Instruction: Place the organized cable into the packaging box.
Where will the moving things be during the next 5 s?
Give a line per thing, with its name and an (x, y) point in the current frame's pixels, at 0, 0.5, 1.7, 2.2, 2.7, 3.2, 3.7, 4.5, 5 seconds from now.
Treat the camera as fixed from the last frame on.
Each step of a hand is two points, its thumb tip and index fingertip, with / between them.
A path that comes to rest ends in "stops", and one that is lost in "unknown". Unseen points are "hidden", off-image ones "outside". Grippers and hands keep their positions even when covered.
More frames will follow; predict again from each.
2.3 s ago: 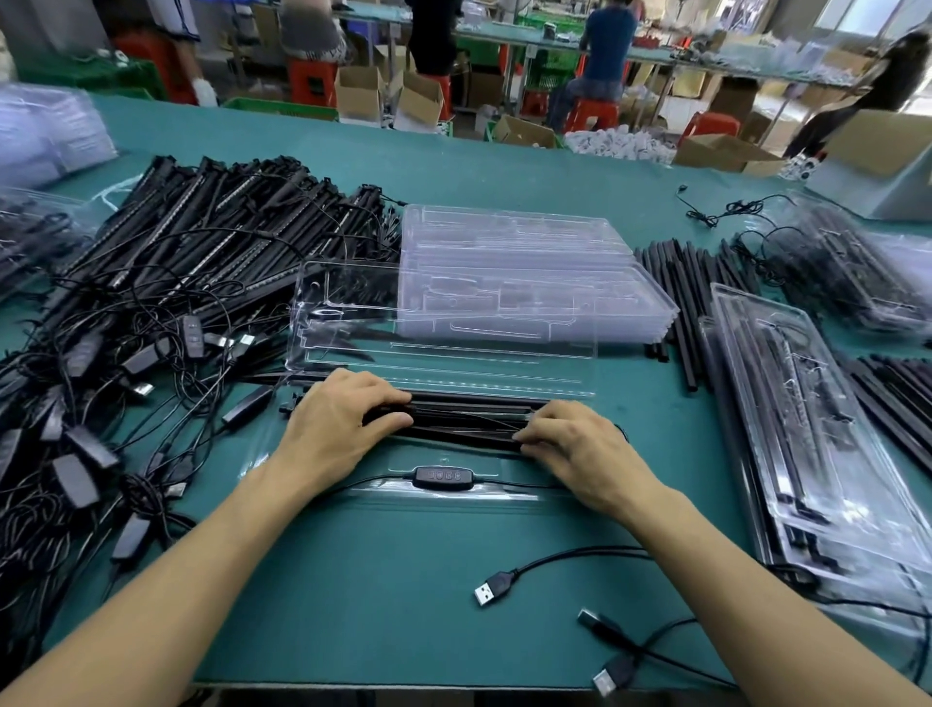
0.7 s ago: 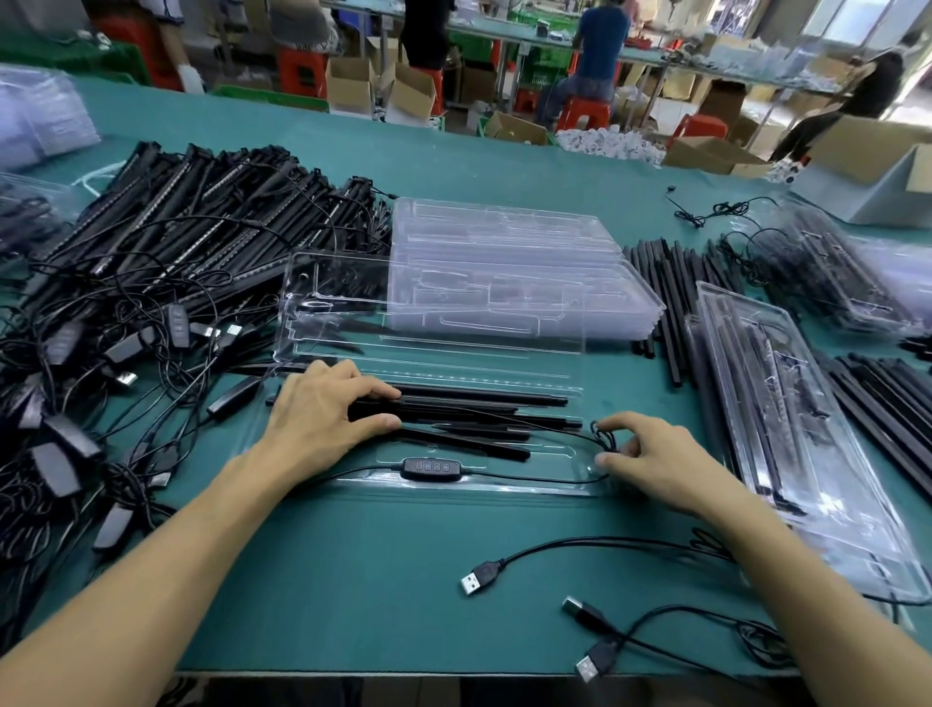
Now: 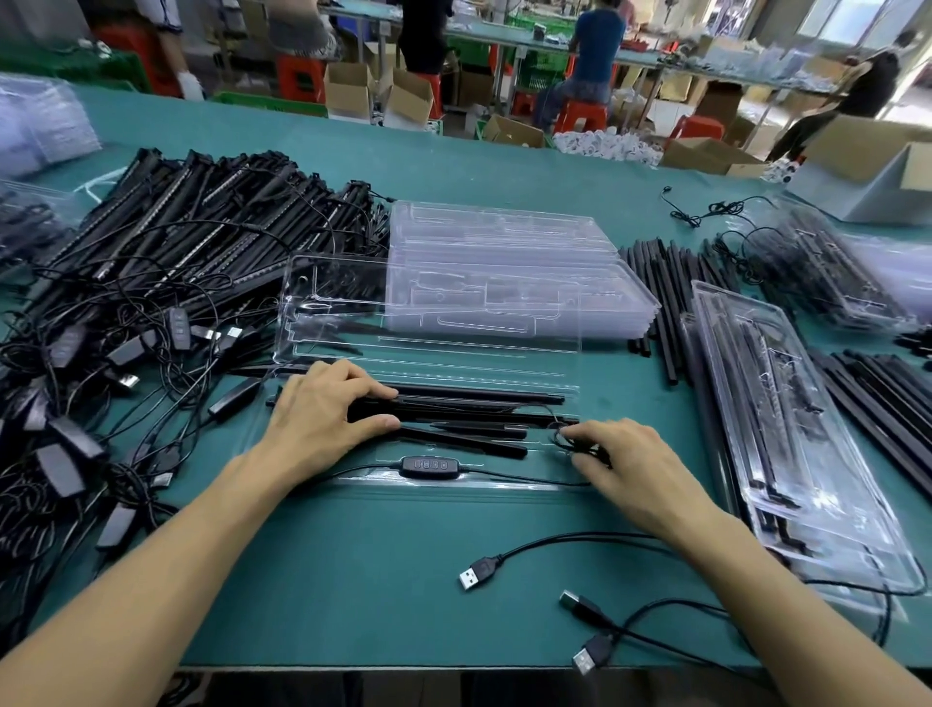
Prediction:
left hand: (398, 416)/(397, 391) (403, 415)/(403, 385) (402, 416)/(405, 391) (504, 448)/(501, 429) (504, 457)/(524, 419) (508, 462)/(515, 426) (506, 456)/(532, 421) (485, 451)/(541, 444) (512, 461)/(530, 448)
right hand: (573, 452)/(557, 427) (608, 445)/(562, 419) (571, 453)/(586, 461) (584, 430)/(560, 415) (583, 469)/(535, 469) (542, 469)/(525, 455) (565, 464)/(530, 460) (553, 463)/(538, 443) (541, 469)/(533, 466)

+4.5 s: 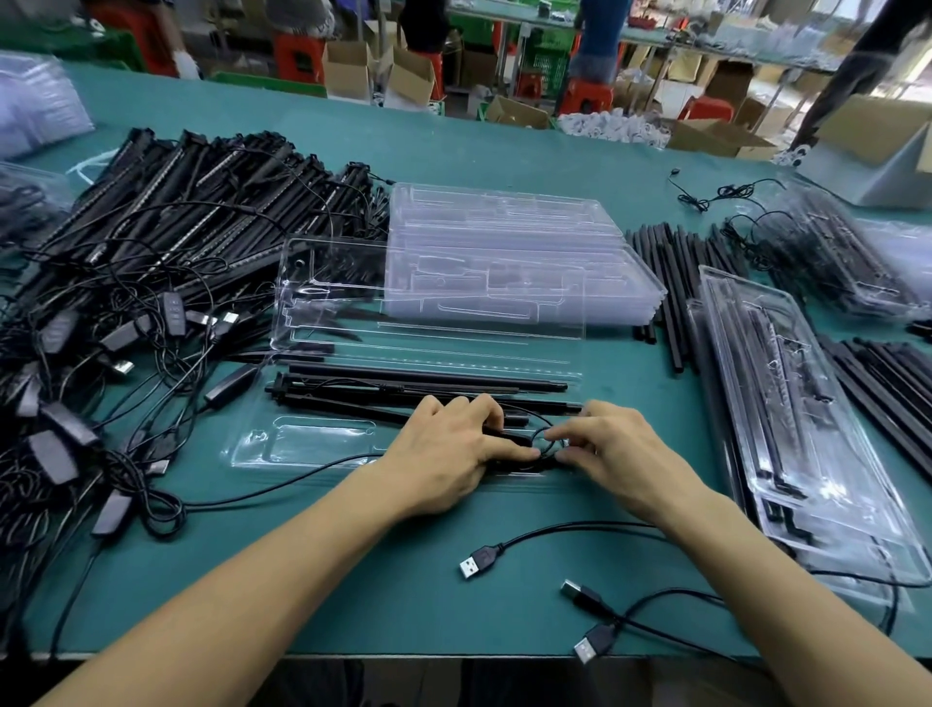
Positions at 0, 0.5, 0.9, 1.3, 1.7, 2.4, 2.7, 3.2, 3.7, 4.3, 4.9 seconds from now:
left hand: (486, 440)/(542, 433) (513, 450)/(531, 437) (532, 458)/(532, 448) (525, 461)/(530, 449) (522, 457)/(521, 450) (470, 417)/(474, 392) (374, 392)/(375, 374) (378, 393)/(386, 369) (381, 396)/(385, 369) (380, 396)/(383, 368) (378, 394)/(391, 361)
right hand: (555, 452)/(540, 432) (542, 458)/(535, 455) (559, 443)/(547, 439) (544, 408)/(536, 411) (550, 420)/(528, 401) (479, 411)/(474, 384) (479, 414)/(476, 387) (496, 419)/(493, 384) (533, 441)/(524, 393) (541, 453)/(534, 443) (526, 459)/(529, 456)

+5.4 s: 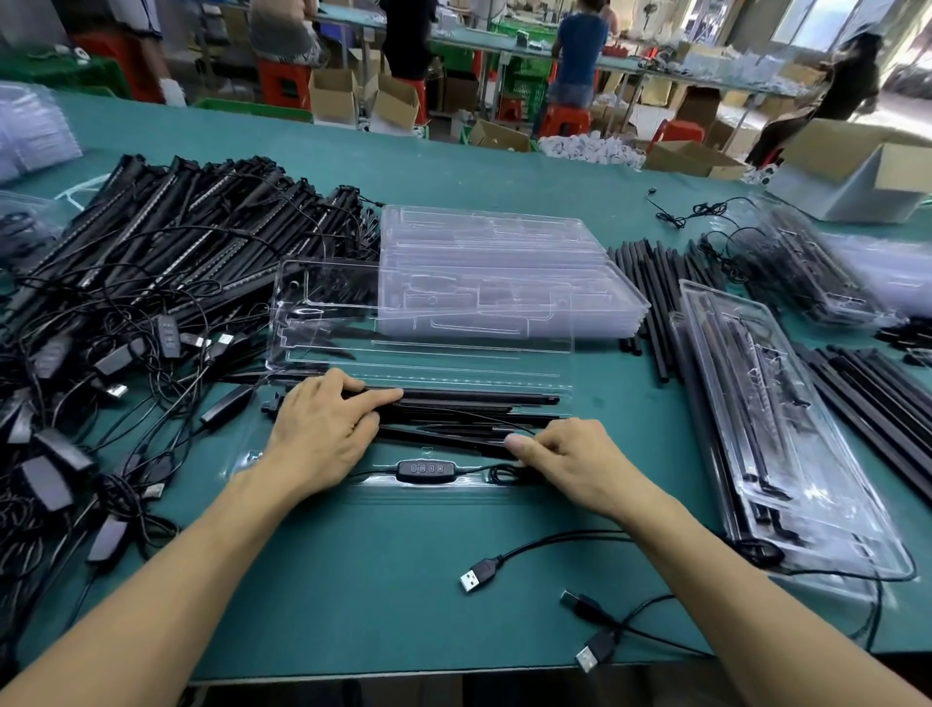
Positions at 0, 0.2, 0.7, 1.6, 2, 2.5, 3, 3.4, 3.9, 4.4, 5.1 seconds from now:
left hand: (373, 401)/(394, 384) (372, 403)/(395, 385) (391, 412)/(397, 386) (389, 414)/(376, 381) (333, 406)/(334, 406) (227, 471)/(212, 477) (238, 448)/(233, 454) (220, 451)/(215, 460) (427, 432)/(415, 405) (456, 437)/(443, 379) (454, 436)/(440, 379)
right hand: (503, 445)/(549, 474) (492, 469)/(523, 469) (519, 466)/(513, 469) (528, 459)/(527, 464) (484, 462)/(536, 464) (485, 465)/(537, 462) (483, 465)/(538, 463) (498, 464)/(536, 466) (500, 467)/(537, 463) (510, 444)/(538, 460) (552, 256)/(562, 261)

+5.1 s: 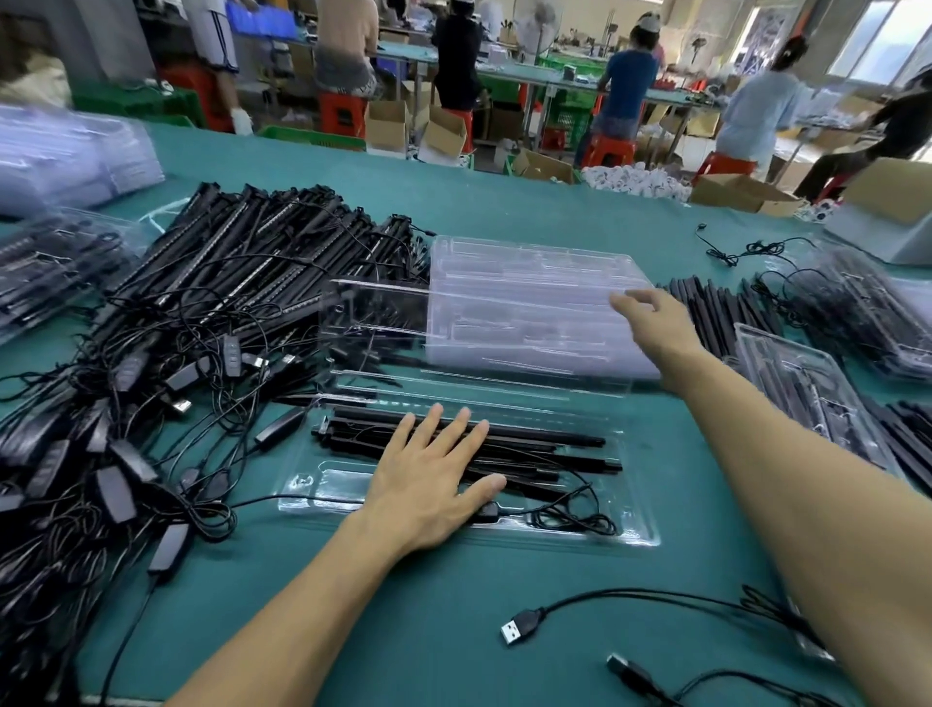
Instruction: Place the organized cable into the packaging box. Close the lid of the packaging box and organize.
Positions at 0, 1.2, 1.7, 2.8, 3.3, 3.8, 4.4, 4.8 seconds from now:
clear plastic clamshell box: (473, 411) (523, 422) (522, 426) (502, 467) stops
black USB cable with inline controller: (473, 510) (514, 503) stops
left hand: (499, 474)/(486, 413) (334, 492)/(318, 492) (340, 468)/(331, 465) (477, 502)/(468, 430) (490, 496)/(493, 491) (514, 526)/(503, 490) (520, 524)/(504, 492) (518, 523)/(493, 493)
right hand: (606, 296)/(615, 300) (675, 327)/(677, 325) (682, 354)/(661, 344) (625, 499)/(587, 456) (674, 503)/(649, 496) (672, 522)/(683, 495) (666, 530)/(680, 502) (603, 482)/(614, 474)

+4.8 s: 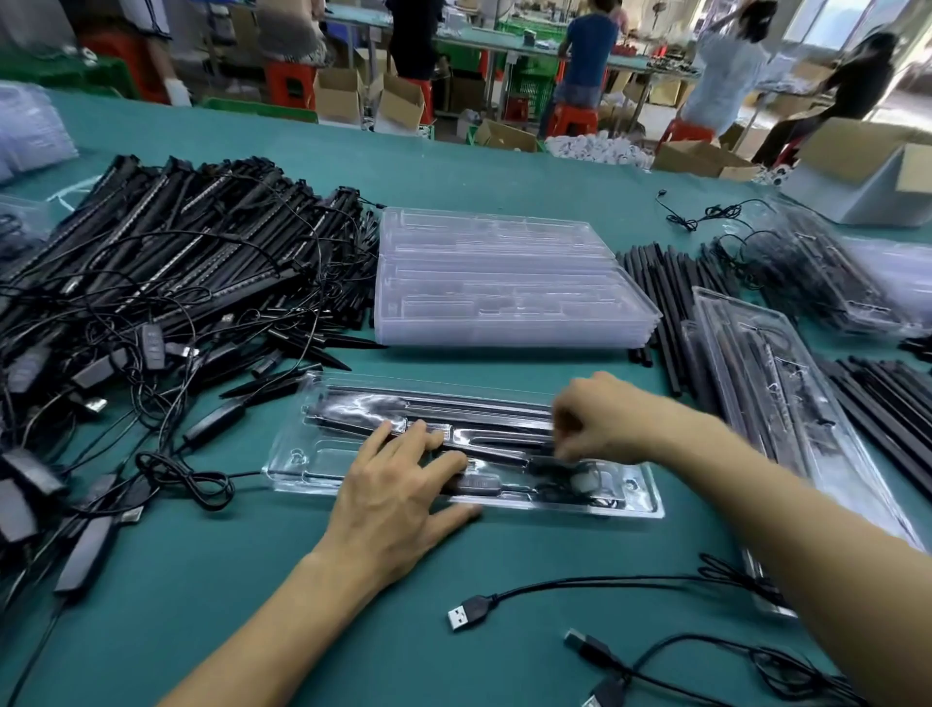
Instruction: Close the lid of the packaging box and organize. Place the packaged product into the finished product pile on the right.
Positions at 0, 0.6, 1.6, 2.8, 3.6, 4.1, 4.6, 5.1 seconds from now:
clear plastic clamshell box: (463, 448) (454, 451) (460, 446) (593, 300) (817, 347) (775, 391) (733, 354) (733, 354)
black USB cable with inline controller: (473, 484) (473, 484) (470, 486) (517, 397) (893, 395) (834, 417) hidden hidden
bundle of black light bars: (463, 431) (463, 431) (459, 430) (571, 283) (794, 341) (755, 383) (740, 364) (740, 364)
left hand: (475, 506)/(450, 476) (470, 517)/(442, 484) (416, 451)/(407, 446) (392, 486)/(379, 402) (541, 468)/(521, 466) (425, 442)/(415, 447) (357, 364)/(363, 363) (385, 340)/(383, 326)
right hand: (563, 457)/(573, 448) (469, 467)/(481, 443) (513, 468)/(530, 425) (500, 379)/(558, 346) (907, 382)/(880, 377) (745, 385)/(759, 362) (387, 326)/(382, 304) (366, 316)/(390, 329)

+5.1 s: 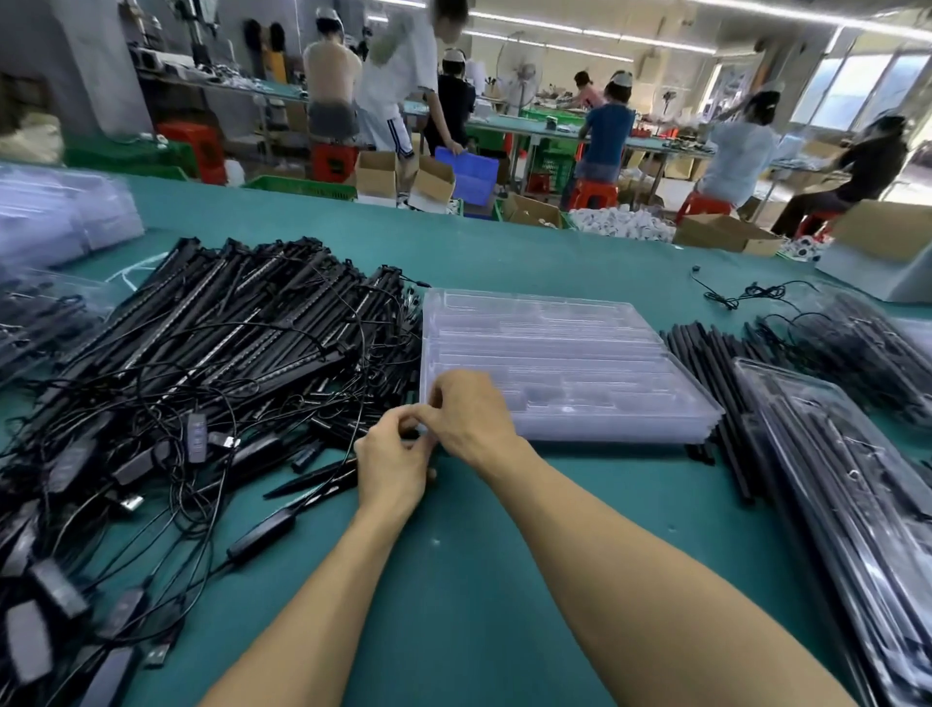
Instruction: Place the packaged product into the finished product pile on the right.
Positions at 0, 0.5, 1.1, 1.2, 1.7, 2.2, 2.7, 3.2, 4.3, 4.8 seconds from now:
clear plastic clamshell box: (553, 359) (549, 360) (548, 360) (549, 359) (548, 359) (551, 359) (552, 355) (550, 357) (600, 328) (494, 493)
left hand: (429, 429)/(428, 414) (424, 418)/(432, 403) (436, 409)/(430, 401) (434, 411)/(429, 402) (419, 394)/(427, 407) (423, 408)/(424, 407) (429, 404)/(424, 396) (437, 364)/(423, 401) (438, 378)/(431, 397) (295, 390)/(379, 432)
right hand: (413, 406)/(436, 419) (436, 421)/(446, 413) (419, 404)/(429, 416) (420, 402)/(432, 416) (437, 390)/(450, 405) (440, 390)/(441, 387) (446, 415)/(456, 378) (477, 374)/(478, 372) (481, 307)/(489, 302) (352, 648)/(390, 623)

